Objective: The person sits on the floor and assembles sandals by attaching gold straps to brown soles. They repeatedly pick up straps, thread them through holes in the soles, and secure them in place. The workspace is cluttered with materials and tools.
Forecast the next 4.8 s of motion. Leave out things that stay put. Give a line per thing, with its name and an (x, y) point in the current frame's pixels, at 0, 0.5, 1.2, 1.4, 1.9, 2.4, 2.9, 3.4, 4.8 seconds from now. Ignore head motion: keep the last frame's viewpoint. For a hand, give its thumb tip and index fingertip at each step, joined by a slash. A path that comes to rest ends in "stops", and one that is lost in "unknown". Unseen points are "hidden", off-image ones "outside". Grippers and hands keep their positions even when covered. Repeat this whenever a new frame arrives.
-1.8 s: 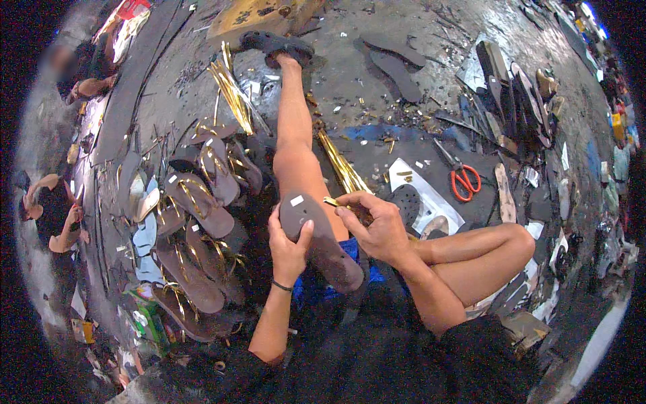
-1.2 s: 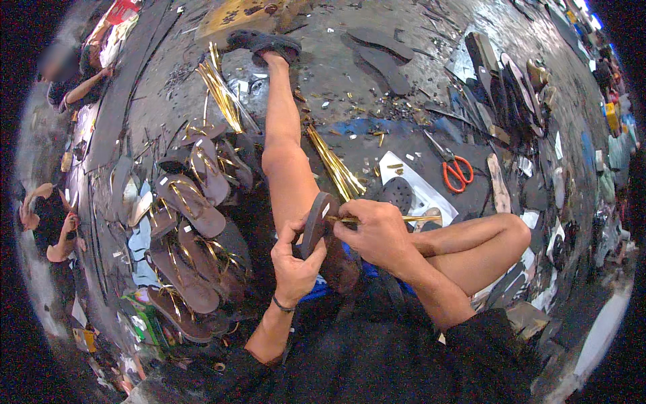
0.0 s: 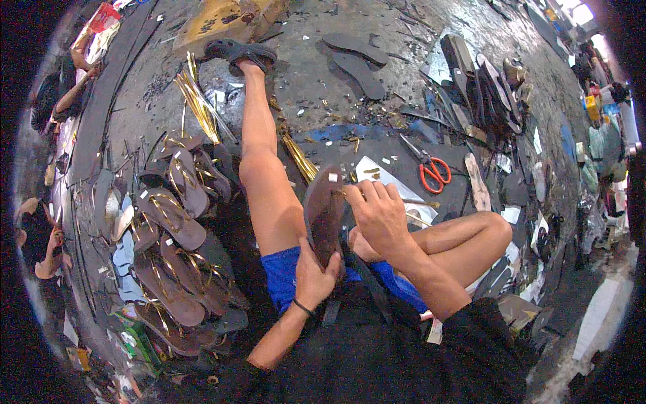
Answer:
brown sandal sole: (323, 217) (293, 178) (308, 184) (313, 211) (285, 238) (299, 242) (298, 242) (309, 245) (233, 196)
gold sandal straps: (389, 199) (339, 151) (343, 166) (345, 208) (305, 243) (314, 254) (311, 257) (321, 267) (225, 177)
left hand: (335, 255)/(312, 235) (310, 229)/(274, 184) (315, 230)/(301, 202) (301, 251)/(292, 216) (286, 239)/(282, 228) (305, 246)/(302, 236) (301, 244)/(298, 235) (306, 253)/(303, 234) (228, 226)/(192, 210)
right hand: (357, 205)/(356, 193) (334, 226)/(336, 221) (332, 224)/(336, 213) (360, 185)/(365, 161) (305, 235)/(307, 228) (315, 241)/(325, 230) (322, 239)/(323, 228) (322, 244)/(325, 235) (284, 212)/(277, 209)

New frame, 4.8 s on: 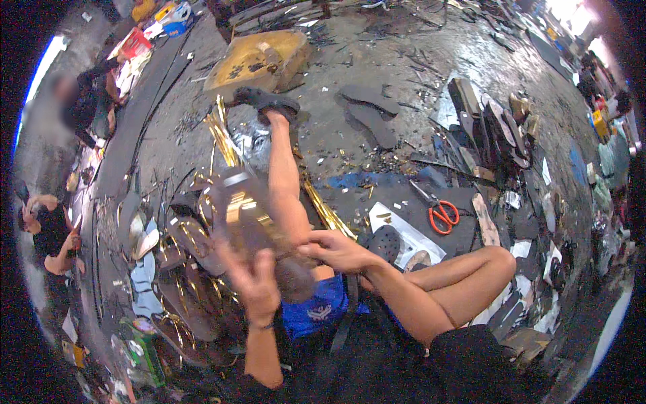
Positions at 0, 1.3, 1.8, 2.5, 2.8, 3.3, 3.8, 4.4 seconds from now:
brown sandal sole: hidden (338, 129) (281, 196) (292, 284) (295, 282) (303, 289) stops
gold sandal straps: hidden hidden hidden (328, 209) (335, 207) (319, 228) (307, 230) (314, 238)
left hand: (253, 255)/(221, 238) (318, 205)/(299, 187) (307, 241)/(278, 206) (303, 306)/(269, 285) (287, 267)/(267, 250) (306, 230)/(299, 217) (294, 215)/(280, 195) (307, 220)/(299, 210)
right hand: (302, 248)/(296, 246) (358, 163)/(356, 155) (325, 232)/(327, 215) (336, 220)/(342, 218) (339, 228)/(345, 225) (330, 235)/(331, 234) (325, 251)/(317, 242) (325, 254)/(323, 241)

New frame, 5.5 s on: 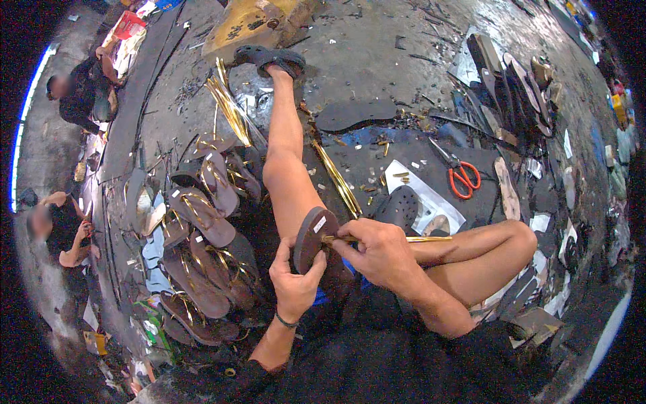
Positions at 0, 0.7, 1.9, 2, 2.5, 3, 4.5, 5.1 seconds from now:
brown sandal sole: (323, 250) (336, 262) (319, 171) (323, 169) (323, 178) (314, 208) (366, 237) (323, 195)
gold sandal straps: (389, 239) (396, 254) (358, 150) (375, 154) (367, 163) (355, 211) (370, 211) (322, 176)
left hand: (322, 251)/(310, 240) (334, 262)/(332, 246) (336, 221)/(295, 172) (345, 224)/(299, 172) (344, 226)/(318, 187) (273, 238)/(263, 213) (365, 260)/(354, 229) (329, 220)/(323, 201)
right hand: (335, 244)/(340, 231) (351, 256)/(354, 249) (366, 225)/(368, 219) (365, 214)/(368, 205) (353, 223)/(357, 211) (411, 170)/(403, 162) (380, 191)/(382, 165) (358, 223)/(353, 208)

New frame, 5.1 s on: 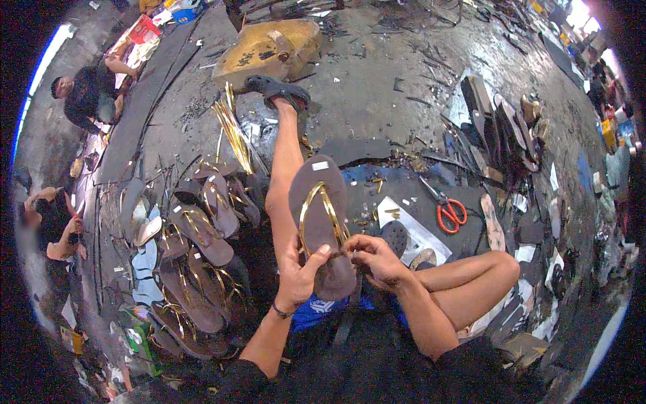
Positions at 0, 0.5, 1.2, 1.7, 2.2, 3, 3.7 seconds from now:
brown sandal sole: (322, 224) (334, 241) (217, 185) (245, 193) (254, 197) (129, 366) (124, 365)
gold sandal straps: (321, 207) (341, 227) (201, 187) (224, 195) (230, 199) hidden hidden
brown sandal sole: (355, 151) (355, 151) (355, 151) (355, 151) (355, 151) (355, 151) (308, 263)
orange-handled scissors: (445, 206) (445, 206) (445, 202) (327, 248) (332, 238) (409, 217) (443, 207)
left hand: (327, 247)/(321, 230) (335, 259)/(316, 237) (221, 205)/(229, 182) (247, 215)/(257, 191) (255, 217)/(263, 194) (149, 359)/(134, 367) (291, 249)/(266, 232)
right hand: (352, 252)/(348, 239) (391, 212)/(399, 180) (434, 208)/(444, 208) (319, 253)/(326, 239) (323, 242)/(333, 244) (373, 164)/(371, 135) (333, 215)/(349, 198)

